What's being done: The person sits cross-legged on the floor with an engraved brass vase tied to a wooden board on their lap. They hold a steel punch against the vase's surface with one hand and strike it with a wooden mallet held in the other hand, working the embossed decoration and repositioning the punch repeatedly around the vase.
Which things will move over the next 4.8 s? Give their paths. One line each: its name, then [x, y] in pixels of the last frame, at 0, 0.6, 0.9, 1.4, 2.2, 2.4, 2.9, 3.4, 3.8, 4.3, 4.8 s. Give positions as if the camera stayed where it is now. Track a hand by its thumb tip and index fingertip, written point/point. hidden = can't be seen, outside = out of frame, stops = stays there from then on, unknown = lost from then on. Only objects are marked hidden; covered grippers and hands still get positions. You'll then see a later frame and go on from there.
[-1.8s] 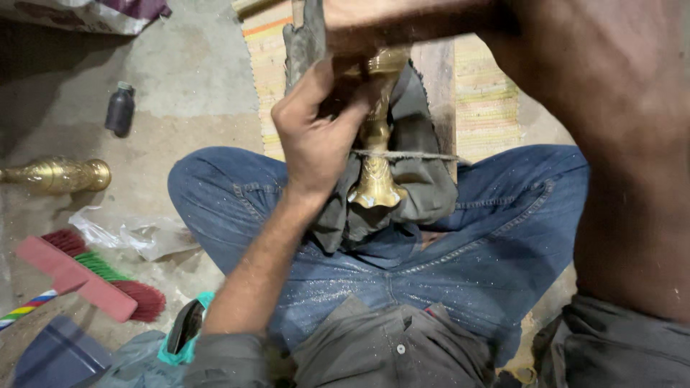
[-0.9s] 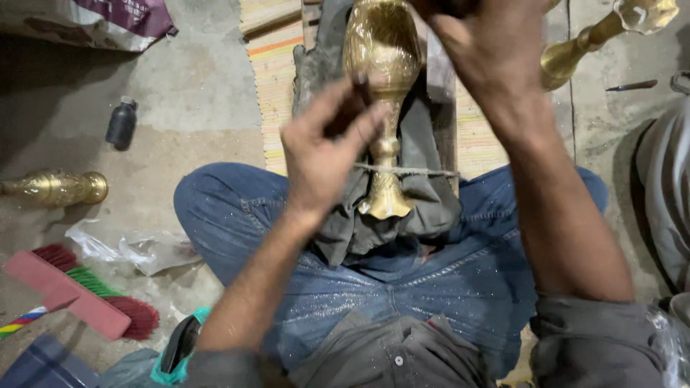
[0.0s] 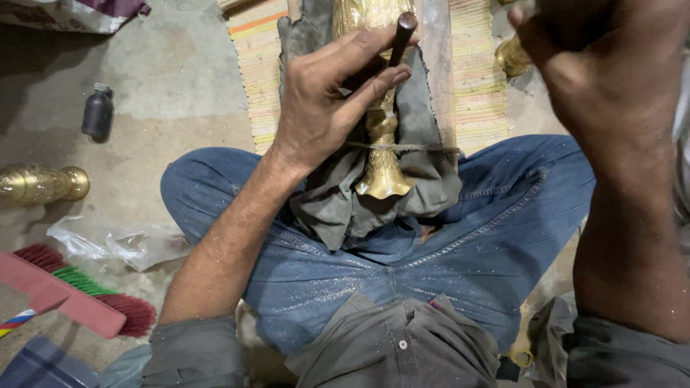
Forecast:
wooden block mallet: [571, 22] [517, 17] [541, 15] [489, 29] [570, 26] [574, 24] [583, 22] [574, 22] hidden hidden hidden
right hand: [534, 38]/[545, 6] [528, 40]/[547, 26] [538, 41]/[549, 35] [546, 39]/[550, 52] [551, 36]/[551, 42] [558, 33]/[556, 40] [558, 35]/[558, 41] [553, 41]/[555, 45] [548, 42]/[553, 39] [540, 45]/[551, 32] [530, 50]/[546, 27]

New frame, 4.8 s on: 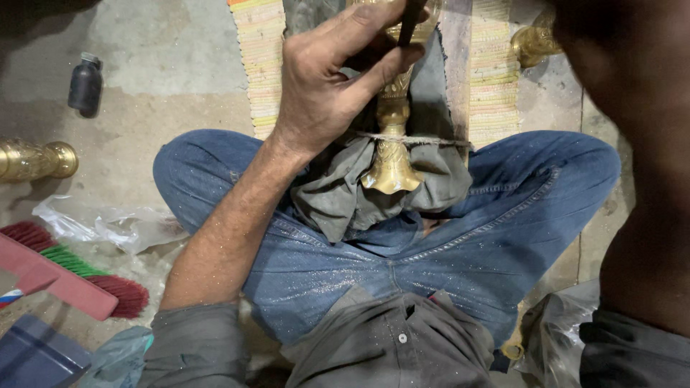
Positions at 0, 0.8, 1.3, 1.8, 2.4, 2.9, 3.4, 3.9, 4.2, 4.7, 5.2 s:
steel punch: [410, 23] [404, 22] [403, 25] [255, 31] [368, 43] [383, 36] [391, 26] [380, 38] [391, 34] [396, 19] [400, 15]
wooden block mallet: hidden hidden outside outside outside outside [591, 17] [485, 5] [487, 2] [582, 13] [575, 18]
engraved brass vase: [394, 63] [394, 63] [394, 63] [394, 38] [390, 37] [402, 52] stops
left hand: [405, 61]/[404, 10] [401, 57]/[399, 3] [407, 62]/[400, 16] [273, 35]/[261, 11] [385, 60]/[373, 19] [404, 52]/[395, 10] [404, 46]/[394, 9] [402, 48]/[393, 3] [403, 48]/[394, 3] [404, 48]/[396, 5] [405, 47]/outside
right hand: [553, 40]/[572, 14] [537, 53]/[569, 9] [504, 50]/outside [387, 19]/outside outside [553, 29]/outside [568, 21]/outside [583, 31]/[586, 1] [589, 24]/[584, 16] [578, 35]/[592, 24] [553, 19]/[569, 32]

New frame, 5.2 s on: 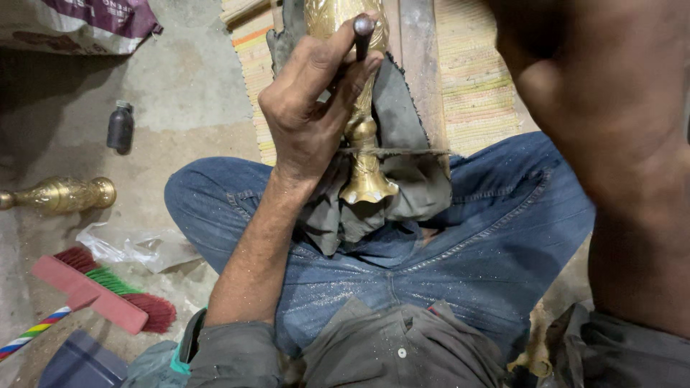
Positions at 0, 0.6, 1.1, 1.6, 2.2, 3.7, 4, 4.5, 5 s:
steel punch: [362, 40] [361, 51] [360, 59] [363, 58] hidden [372, 35] [371, 45] [372, 38] [375, 35]
wooden block mallet: [534, 22] [446, 26] [457, 24] [557, 26] [448, 30] [541, 16] [450, 18] [465, 14] [543, 22]
left hand: [375, 67]/[356, 22] [373, 67]/[355, 30] [373, 71]/[354, 39] [374, 77]/[360, 44] [378, 73]/[363, 46] [381, 67]/[365, 23] [382, 66]/[364, 32] [383, 68]/[369, 23] [383, 66]/[365, 28]
right hand: [513, 24]/[530, 35] [510, 33]/[522, 22] [532, 42]/[545, 27] [527, 44]/[543, 30] [540, 47]/[552, 32] [522, 24]/[530, 14] [531, 27]/[535, 15] [529, 23]/[541, 7] [526, 36]/[531, 33]

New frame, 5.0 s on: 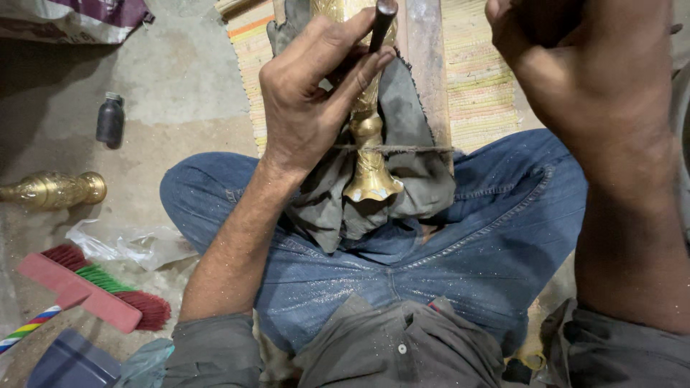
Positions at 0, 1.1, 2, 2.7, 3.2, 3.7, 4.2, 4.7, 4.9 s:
steel punch: [381, 29] [378, 38] [380, 24] [361, 34] [389, 32] [355, 23] [386, 31] [386, 32] [389, 25]
wooden block mallet: [550, 19] [461, 21] [551, 16] [500, 11] [561, 16] [548, 20] [477, 8] [472, 13] [530, 15]
left hand: [388, 61]/[371, 22] [385, 65]/[377, 23] [383, 60]/[369, 25] [377, 67]/[360, 24] [389, 68]/[378, 23] [376, 62]/[366, 23] [389, 61]/[386, 12] stops
right hand: [532, 33]/[538, 30] [547, 42]/[535, 39] [551, 25]/[549, 24] [544, 32]/[551, 25] [541, 33]/[555, 15] [530, 50]/[539, 14] [546, 34]/outside stops

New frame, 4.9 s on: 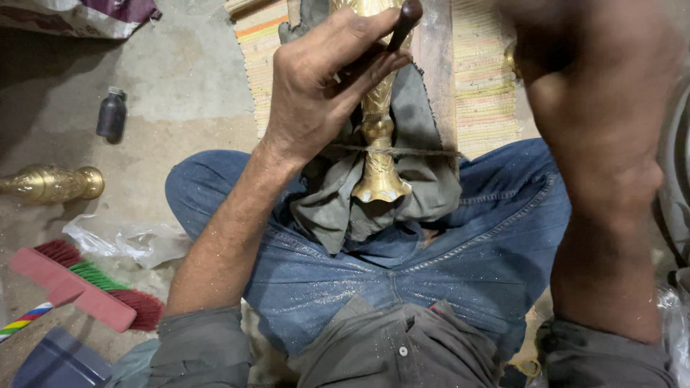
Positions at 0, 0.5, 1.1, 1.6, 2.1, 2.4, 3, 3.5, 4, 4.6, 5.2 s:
steel punch: [402, 30] [398, 41] [403, 36] [401, 39] [395, 47] [410, 36] [387, 40] [402, 36] [287, 47] [366, 38] [365, 33]
wooden block mallet: [539, 27] [490, 27] [504, 24] [495, 30] [491, 29] [584, 34] [564, 27] [561, 19] outside outside outside
engraved brass vase: [374, 78] [374, 78] [374, 78] [374, 78] [374, 78] [374, 78] [374, 78] [374, 78] [374, 57] [373, 54] [373, 70]
left hand: [400, 67]/[397, 20] [399, 69]/[398, 17] [396, 68]/[398, 24] [401, 72]/[397, 32] [402, 69]/[400, 28] [404, 71]/[404, 22] [392, 76]/[392, 34] [396, 73]/[390, 27] [307, 56]/[289, 26] [386, 65]/[370, 26] [382, 60]/[363, 24]
right hand: [553, 45]/[564, 7] [556, 63]/[570, 32] [552, 45]/[565, 13] [556, 55]/[557, 12] [552, 61]/[584, 11] [568, 51]/[569, 5] [546, 56]/[562, 14] [557, 42]/[560, 14] [373, 49]/outside [410, 30]/outside outside/[546, 5]

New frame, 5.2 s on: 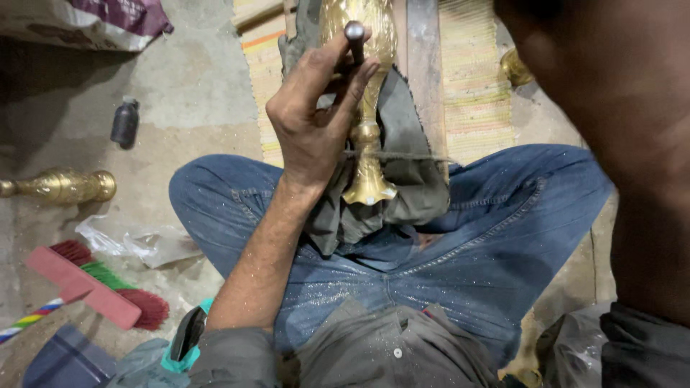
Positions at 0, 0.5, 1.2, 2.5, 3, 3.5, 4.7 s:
steel punch: [356, 44] [349, 45] [346, 59] [342, 56] [343, 52] [344, 60] hidden
wooden block mallet: [534, 9] [435, 16] [417, 26] [402, 30] [394, 27] [381, 33] [400, 51]
left hand: [372, 69]/[353, 36] [365, 67]/[346, 34] [363, 69]/[339, 37] [358, 69]/[340, 41] [359, 72]/[341, 45] [362, 79]/[342, 49] [357, 85]/[339, 56]
right hand: [517, 9]/[527, 16] [506, 13]/[520, 18] [493, 17]/[501, 23] [482, 27]/[493, 26] [478, 32]/[494, 35] [481, 28]/[497, 36] [487, 37]/[499, 49]

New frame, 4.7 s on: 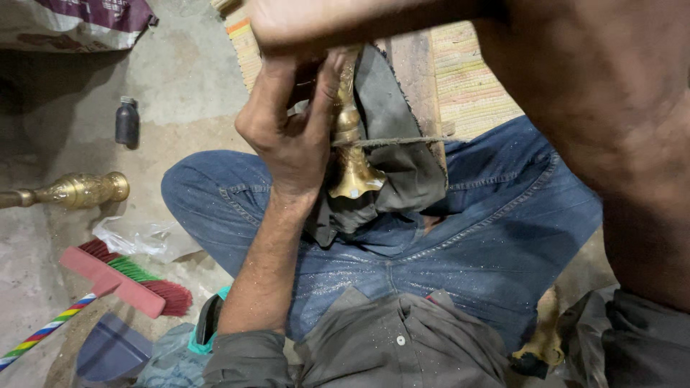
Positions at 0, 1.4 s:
right hand: outside/[496, 4] [477, 12]/[497, 7]

